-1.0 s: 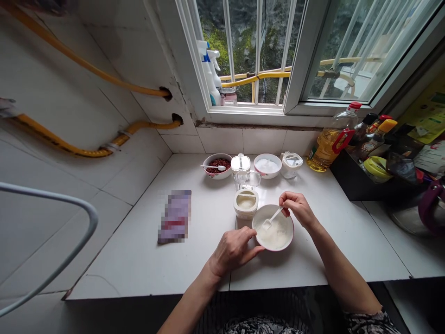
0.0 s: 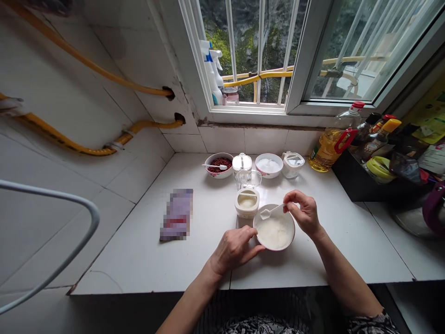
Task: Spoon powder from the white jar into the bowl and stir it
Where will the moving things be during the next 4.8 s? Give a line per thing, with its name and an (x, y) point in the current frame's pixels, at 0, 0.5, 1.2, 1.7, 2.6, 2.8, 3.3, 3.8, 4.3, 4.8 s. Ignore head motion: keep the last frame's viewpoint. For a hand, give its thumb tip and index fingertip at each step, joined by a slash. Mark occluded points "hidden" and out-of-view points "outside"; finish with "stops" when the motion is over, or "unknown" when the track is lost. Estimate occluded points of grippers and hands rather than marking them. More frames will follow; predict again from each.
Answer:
small white plastic spoon: (273, 211) (271, 216) (265, 198) (261, 201) (272, 215) (271, 210) (259, 203) (273, 218) (273, 216) (273, 215)
right hand: (287, 203)/(283, 205) (282, 208)/(280, 211) (278, 196)/(279, 197) (273, 206)/(267, 208) (284, 205)/(281, 206) (284, 200)/(282, 202) (275, 208)/(267, 210) (283, 211)/(278, 216) (284, 207)/(281, 209) (284, 205)/(282, 207)

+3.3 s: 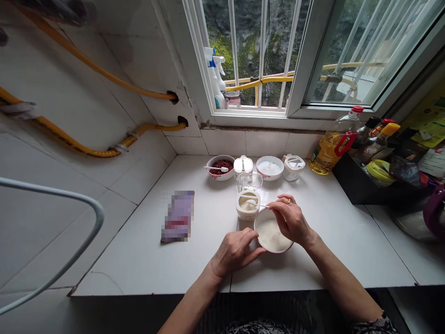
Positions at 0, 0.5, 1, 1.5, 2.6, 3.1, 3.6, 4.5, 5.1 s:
small white plastic spoon: (261, 205) (274, 221) (274, 218) (274, 217) (267, 202) (273, 202) (271, 227) (266, 202) (280, 217)
right hand: (276, 210)/(268, 212) (284, 214)/(279, 218) (285, 209)/(282, 212) (285, 208)/(283, 210) (282, 198)/(282, 199) (290, 203)/(286, 203) (281, 217)/(278, 222) (280, 200)/(279, 200) (289, 208)/(287, 211)

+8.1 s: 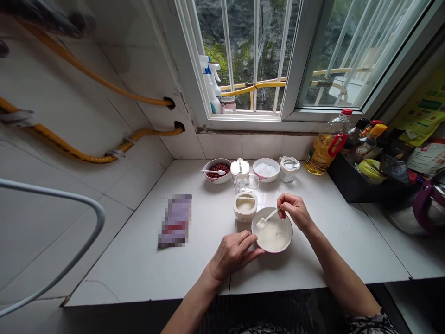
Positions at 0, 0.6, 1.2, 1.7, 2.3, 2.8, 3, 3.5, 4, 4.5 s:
small white plastic spoon: (269, 217) (257, 205) (275, 216) (273, 217) (270, 210) (257, 206) (261, 203) (268, 229) (273, 216) (269, 209)
right hand: (281, 207)/(279, 209) (272, 209)/(267, 212) (285, 210)/(282, 215) (282, 208)/(280, 210) (282, 202)/(280, 203) (271, 210)/(267, 212) (277, 208)/(271, 210) (276, 221)/(273, 226) (283, 204)/(282, 206) (282, 201)/(280, 202)

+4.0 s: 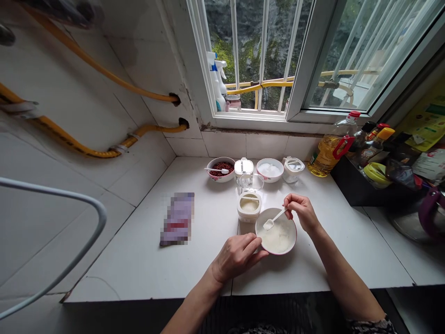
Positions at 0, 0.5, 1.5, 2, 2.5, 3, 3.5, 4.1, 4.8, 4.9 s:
small white plastic spoon: (277, 217) (274, 210) (277, 215) (270, 224) (275, 216) (272, 205) (266, 202) (273, 226) (275, 219) (275, 218)
right hand: (288, 206)/(286, 208) (286, 203)/(284, 204) (285, 212)/(282, 216) (281, 217)/(277, 222) (287, 206)/(285, 208) (286, 200)/(285, 201) (283, 208)/(276, 210) (282, 218)/(279, 223) (286, 209)/(284, 212) (287, 208)/(285, 210)

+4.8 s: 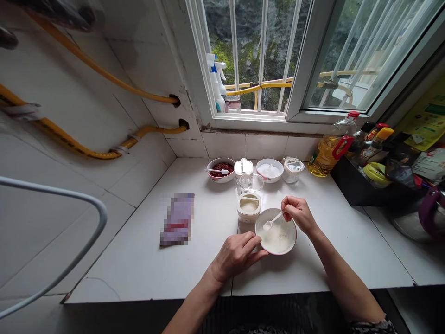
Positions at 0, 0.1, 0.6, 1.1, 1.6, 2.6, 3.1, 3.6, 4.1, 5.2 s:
small white plastic spoon: (275, 219) (275, 218) (272, 206) (269, 201) (272, 223) (270, 201) (270, 203) (269, 228) (270, 226) (273, 217)
left hand: (266, 252)/(261, 243) (266, 252)/(261, 243) (266, 252)/(261, 243) (266, 252)/(261, 243) (266, 252)/(261, 243) (267, 251)/(256, 247) (267, 251)/(253, 251) (267, 251)/(257, 245) (267, 252)/(258, 246) (268, 249)/(260, 242)
right hand: (286, 210)/(284, 212) (287, 208)/(285, 210) (285, 202)/(284, 203) (285, 205)/(281, 207) (281, 217)/(279, 222) (284, 200)/(284, 201) (288, 208)/(283, 211) (280, 220)/(277, 225) (281, 219)/(279, 224) (286, 207)/(283, 209)

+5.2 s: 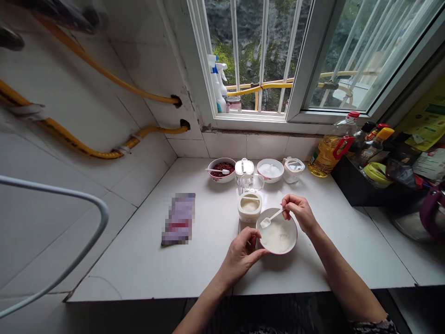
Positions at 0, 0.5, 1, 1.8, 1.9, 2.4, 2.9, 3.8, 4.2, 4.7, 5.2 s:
small white plastic spoon: (274, 216) (269, 201) (276, 210) (280, 225) (277, 233) (279, 223) (270, 200) (273, 223) (275, 220) (270, 200) (268, 202)
right hand: (286, 207)/(284, 208) (283, 200)/(282, 202) (292, 207)/(288, 212) (288, 215)/(287, 218) (286, 220)/(284, 225) (290, 211)/(288, 213) (286, 201)/(284, 201) (283, 214)/(281, 220) (286, 211)/(284, 215) (285, 199)/(284, 201) (286, 206)/(282, 208)

